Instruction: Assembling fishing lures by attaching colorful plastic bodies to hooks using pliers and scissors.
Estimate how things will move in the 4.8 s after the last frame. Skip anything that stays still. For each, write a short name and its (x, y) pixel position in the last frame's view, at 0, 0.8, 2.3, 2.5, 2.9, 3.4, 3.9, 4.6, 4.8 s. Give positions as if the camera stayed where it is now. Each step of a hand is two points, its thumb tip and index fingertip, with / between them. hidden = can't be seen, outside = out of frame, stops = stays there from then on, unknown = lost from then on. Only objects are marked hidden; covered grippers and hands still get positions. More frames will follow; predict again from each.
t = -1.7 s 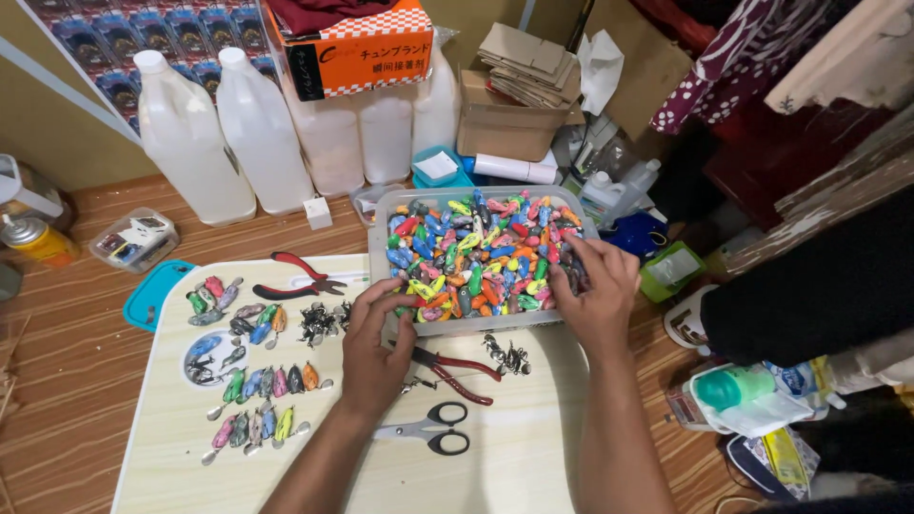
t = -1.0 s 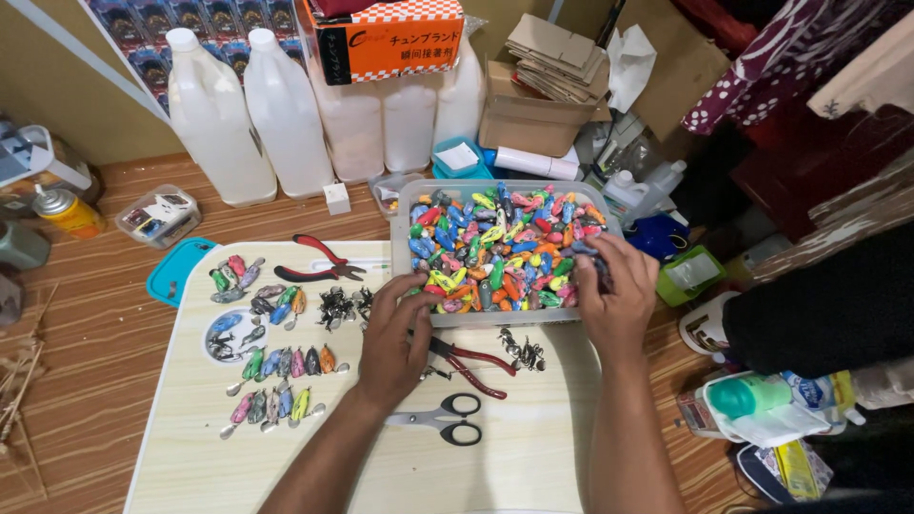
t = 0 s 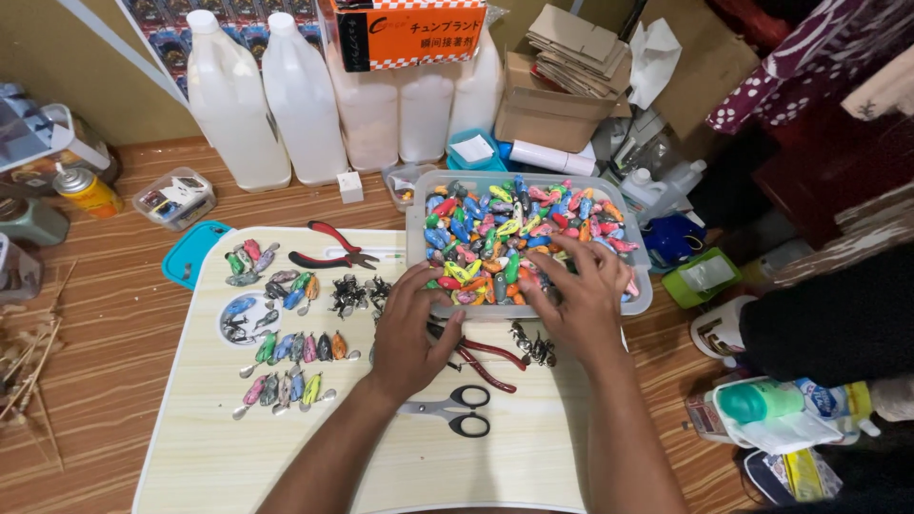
pink lure body: hidden hidden hidden hidden (485, 208) (510, 267) (515, 292) (514, 288) (507, 290)
left hand: (464, 312)/(450, 303) (464, 310)/(449, 302) (468, 313)/(455, 302) (443, 296)/(434, 289) (442, 293)/(436, 287) (440, 295)/(434, 285) (438, 294)/(433, 285) (439, 286)/(434, 277) (441, 292)/(436, 277)
right hand: (521, 281)/(528, 256) (551, 250)/(550, 241) (495, 236)/(487, 228) (467, 223)/(454, 204) (488, 216)/(488, 210) (505, 275)/(509, 246) (506, 290)/(506, 280) (503, 289)/(503, 282) (494, 299)/(504, 275)

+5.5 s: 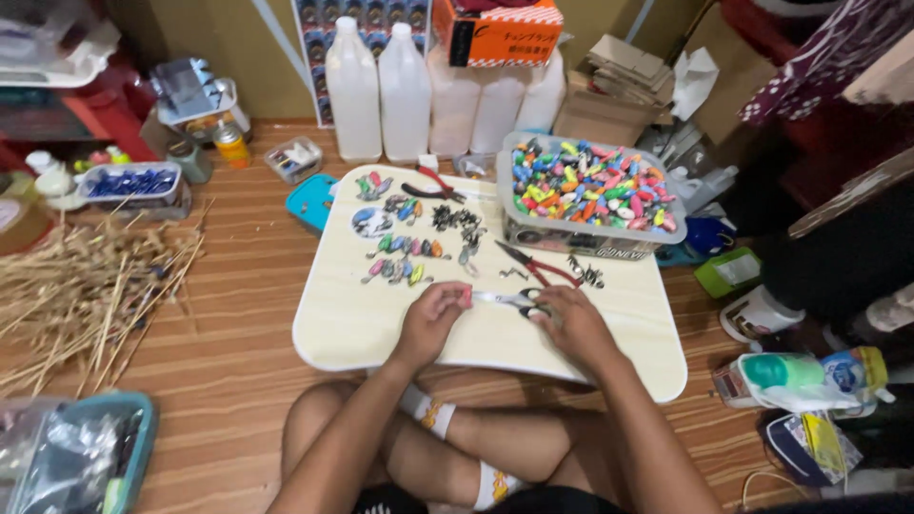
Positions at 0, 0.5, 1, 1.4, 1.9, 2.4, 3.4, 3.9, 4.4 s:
pink lure body: (466, 297) (476, 313) (480, 315) (471, 318) (466, 318) (474, 293) (470, 248) stops
black-handled scissors: (514, 301) (524, 316) (547, 301) (525, 310) (526, 310) (521, 314) (503, 311) stops
left hand: (465, 303)/(468, 286) (475, 336)/(474, 295) (468, 333)/(478, 296) (473, 319)/(470, 301) (474, 318)/(468, 308) (470, 291)/(473, 272) (459, 247)/(470, 230) stops
right hand: (537, 318)/(535, 302) (543, 333)/(545, 319) (541, 322)/(541, 312) (518, 328)/(515, 325) (517, 324)/(518, 330) (515, 331)/(517, 342) (513, 332)/(505, 350) stops

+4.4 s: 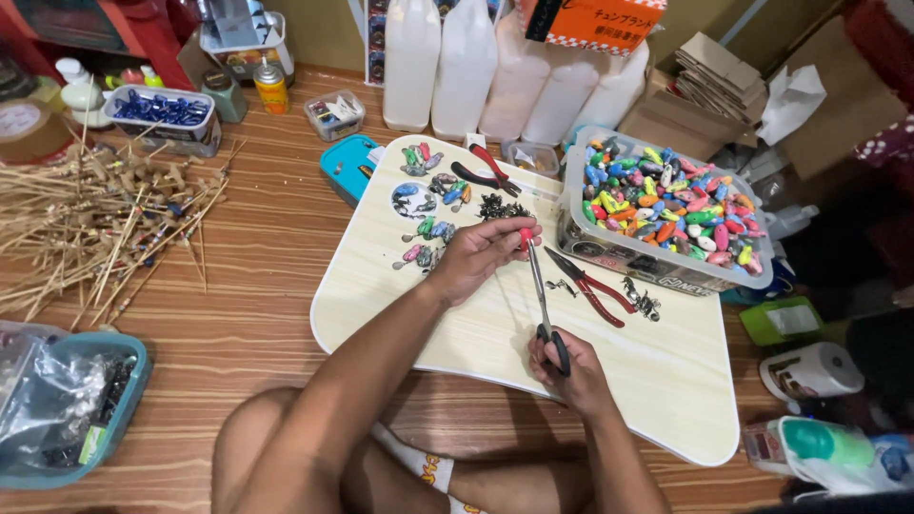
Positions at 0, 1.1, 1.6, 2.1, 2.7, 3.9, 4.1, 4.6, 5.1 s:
pink lure body: (524, 238) (526, 244) (524, 243) (522, 236) (525, 233) (524, 263) (527, 268) (528, 274) (526, 277)
black-handled scissors: (544, 314) (542, 317) (543, 317) (545, 315) (544, 316) (547, 294) stops
left hand: (517, 237)/(532, 219) (518, 240)/(532, 223) (517, 239)/(532, 223) (513, 232)/(527, 212) (514, 235)/(523, 200) (525, 256)/(531, 242) (526, 263)/(531, 248) (526, 269)/(530, 256) (526, 268)/(532, 255)
right hand: (548, 340)/(539, 356) (538, 340)/(541, 358) (539, 339)/(542, 358) (547, 339)/(547, 355) (550, 344)/(542, 360) (540, 334)/(571, 329) stops

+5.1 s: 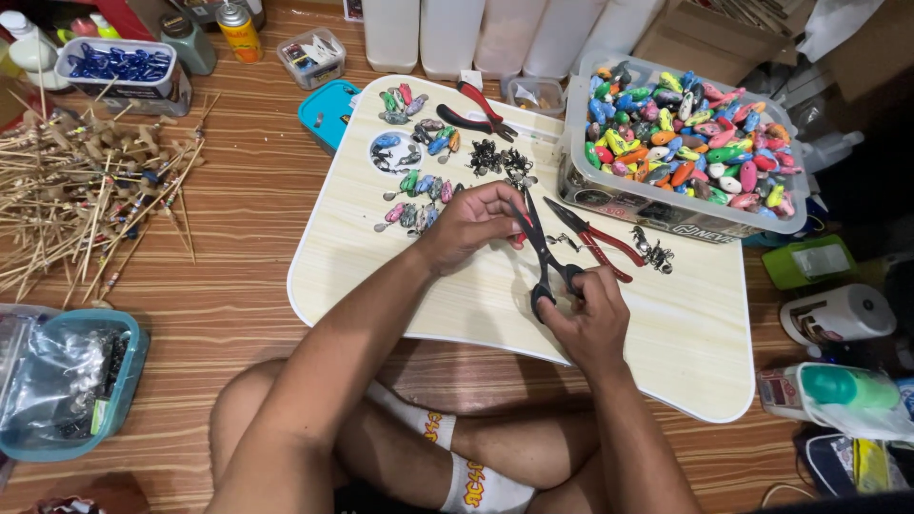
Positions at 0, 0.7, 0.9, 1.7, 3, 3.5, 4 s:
pink lure body: (520, 234) (521, 237) (522, 239) (528, 217) (525, 204) (527, 249) (525, 264)
black-handled scissors: (546, 257) (546, 257) (547, 259) (573, 252) (593, 294) (588, 303) (588, 303)
left hand: (519, 224)/(526, 209) (520, 226)/(527, 212) (522, 226)/(527, 212) (534, 232)/(533, 199) (529, 216)/(528, 187) (524, 251)/(537, 240) (536, 234)/(535, 225)
right hand: (541, 295)/(570, 293) (540, 295)/(571, 299) (540, 295)/(571, 301) (560, 284)/(581, 297) (603, 329)/(616, 323) (613, 290)/(618, 275) (574, 217)/(571, 192)

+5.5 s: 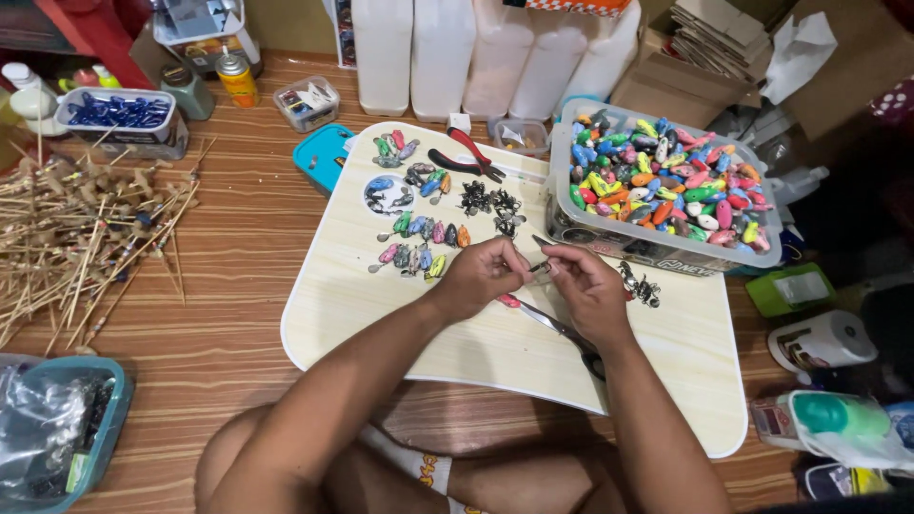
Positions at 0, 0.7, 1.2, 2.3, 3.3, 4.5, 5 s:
red-handled long-nose pliers: (544, 244) (572, 263) (614, 272) (587, 301) (584, 305) (568, 287) (578, 274)
black double fishing hook: (538, 267) (537, 256) (534, 265) (534, 277) (526, 280) (512, 281) (497, 279)
thin metal wire: (523, 271) hidden hidden (506, 340) (505, 347) hidden hidden
left hand: (525, 282)/(523, 274) (531, 274)/(539, 243) (528, 285)/(537, 254) (525, 293)/(542, 264) (517, 294)/(538, 272) (495, 274)/(497, 277) (491, 262)/(497, 262)
right hand: (545, 269)/(542, 249) (586, 289)/(592, 258) (604, 290)/(614, 290) (589, 322)/(579, 319) (579, 327)/(577, 320) (519, 286)/(522, 283) (580, 288)/(569, 268)

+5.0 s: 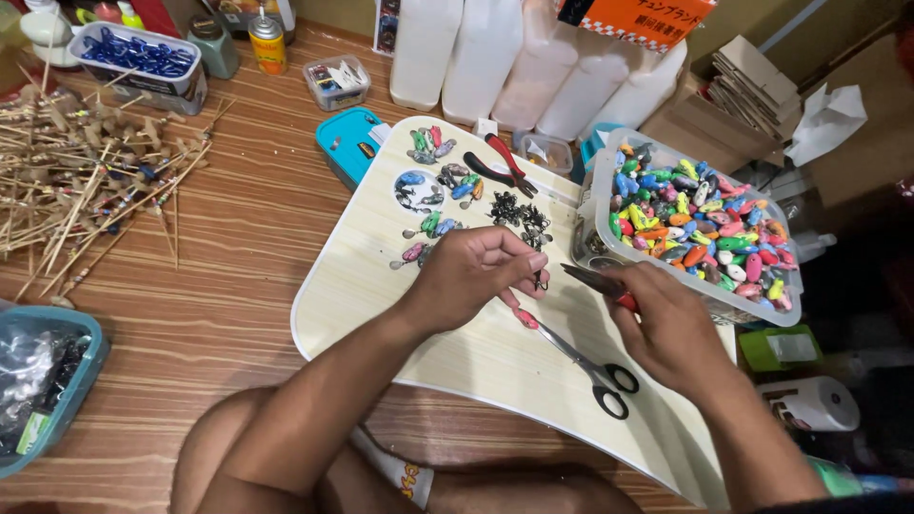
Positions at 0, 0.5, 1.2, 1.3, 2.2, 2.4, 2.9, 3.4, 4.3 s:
pink lure body: (524, 317) (524, 317) (524, 317) (524, 317) (524, 317) (524, 317) (524, 317) (549, 290) (603, 229)
red-handled long-nose pliers: (613, 288) (606, 303) (616, 293) (612, 295) (577, 294) stops
black double fishing hook: (540, 281) (541, 285) (542, 292) (537, 297) (537, 287) (539, 287) (550, 292) (553, 285) (612, 245)
left hand: (538, 262)/(540, 264) (539, 263)/(541, 270) (544, 275)/(537, 285) (541, 275)/(538, 283) (543, 264)/(540, 271) (542, 266)/(541, 271) (557, 283)/(552, 280) (561, 309)/(558, 298) (594, 244)/(599, 216)
right hand: (612, 303)/(605, 281) (623, 305)/(612, 289) (642, 280)/(645, 270) (634, 269)/(645, 278) (572, 314)/(581, 288) (568, 311)/(578, 286) (574, 276)/(564, 286) (565, 259)/(556, 263) (625, 247)/(611, 238)

